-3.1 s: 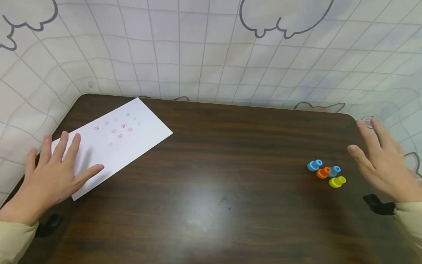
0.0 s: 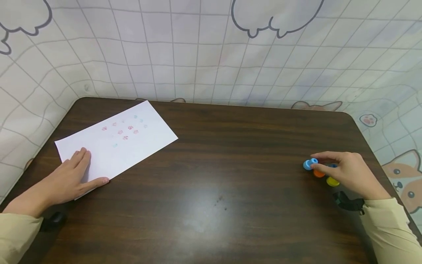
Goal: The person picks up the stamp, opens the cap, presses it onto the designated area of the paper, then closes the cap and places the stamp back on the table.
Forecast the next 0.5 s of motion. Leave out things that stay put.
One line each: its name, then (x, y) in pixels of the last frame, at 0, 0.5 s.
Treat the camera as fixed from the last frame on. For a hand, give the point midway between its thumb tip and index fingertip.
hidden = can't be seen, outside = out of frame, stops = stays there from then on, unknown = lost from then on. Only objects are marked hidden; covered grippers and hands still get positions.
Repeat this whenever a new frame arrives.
light blue stamp cap: (307, 166) (309, 157)

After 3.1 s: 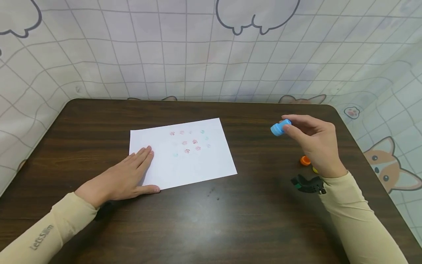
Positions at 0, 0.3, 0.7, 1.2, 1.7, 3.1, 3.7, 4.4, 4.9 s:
white paper sheet with stamp marks: (185, 155) (191, 157) (199, 160) (211, 164) (218, 167) (223, 170) stops
light blue stamp: (282, 127) (276, 127) (269, 127) (257, 129) (244, 134) (231, 143) (231, 143) (225, 150) (223, 149)
light blue stamp cap: (275, 131) (269, 131) (262, 130) (250, 133) (237, 138) (225, 146) (225, 146) (218, 151) (215, 150)
right hand: (281, 123) (275, 124) (267, 124) (256, 126) (243, 132) (231, 142) (231, 142) (224, 149) (223, 149)

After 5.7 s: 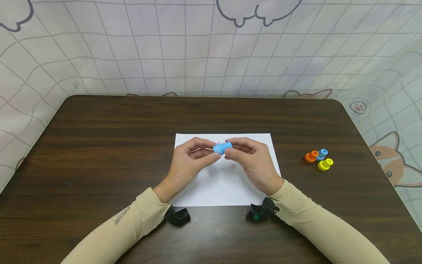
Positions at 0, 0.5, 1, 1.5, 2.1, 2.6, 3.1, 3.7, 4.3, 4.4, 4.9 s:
light blue stamp: (225, 148) (225, 148) (225, 148) (225, 150) (225, 152) (225, 154) (225, 154) (225, 152) (234, 148) (237, 148) (254, 149)
light blue stamp cap: (217, 150) (217, 150) (217, 150) (217, 151) (217, 154) (216, 156) (216, 156) (216, 154) (213, 155) (212, 154) (207, 155)
left hand: (216, 150) (216, 150) (216, 151) (216, 153) (216, 156) (216, 158) (216, 158) (216, 155) (213, 155) (212, 155) (207, 156)
right hand: (224, 146) (224, 146) (224, 147) (223, 149) (223, 151) (223, 152) (224, 153) (224, 150) (235, 148) (238, 147) (253, 148)

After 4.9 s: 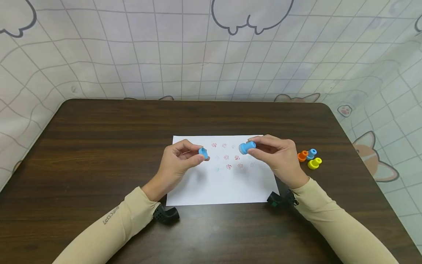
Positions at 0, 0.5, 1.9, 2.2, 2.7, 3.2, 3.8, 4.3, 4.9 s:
light blue stamp: (247, 147) (257, 154) (257, 167) (257, 168) stops
right hand: (247, 146) (256, 153) (256, 167) (255, 168) (255, 168) stops

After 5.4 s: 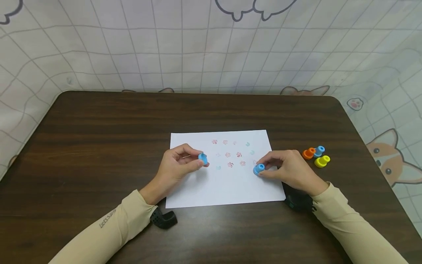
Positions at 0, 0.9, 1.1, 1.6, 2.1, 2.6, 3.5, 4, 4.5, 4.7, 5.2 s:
light blue stamp: (259, 169) (260, 168) (265, 163) (268, 155) (265, 143) (249, 134) (237, 138) (234, 141) stops
light blue stamp cap: (204, 159) (203, 160) (203, 160) (204, 155) (210, 150) (215, 146) (225, 146) stops
left hand: (203, 159) (203, 159) (204, 159) (203, 155) (208, 150) (214, 146) (223, 145) stops
right hand: (256, 170) (258, 168) (262, 163) (265, 156) (263, 145) (249, 135) (237, 139) (233, 142) stops

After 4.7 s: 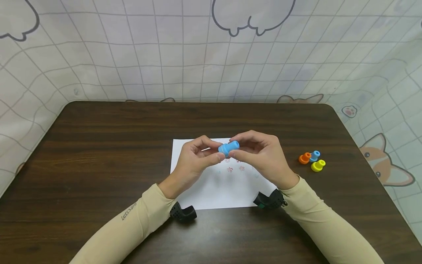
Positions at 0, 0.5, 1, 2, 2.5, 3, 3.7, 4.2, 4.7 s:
light blue stamp: (231, 147) (230, 148) (231, 147) (232, 147) (234, 149) (234, 151) (242, 152) (258, 153) (282, 156)
light blue stamp cap: (222, 150) (222, 150) (222, 150) (223, 149) (225, 152) (225, 153) (233, 155) (250, 155) (274, 159)
left hand: (222, 151) (221, 151) (222, 151) (223, 151) (224, 154) (224, 155) (219, 155) (198, 146) (191, 159)
right hand: (229, 148) (229, 148) (229, 148) (230, 148) (231, 151) (232, 153) (240, 153) (255, 154) (278, 158)

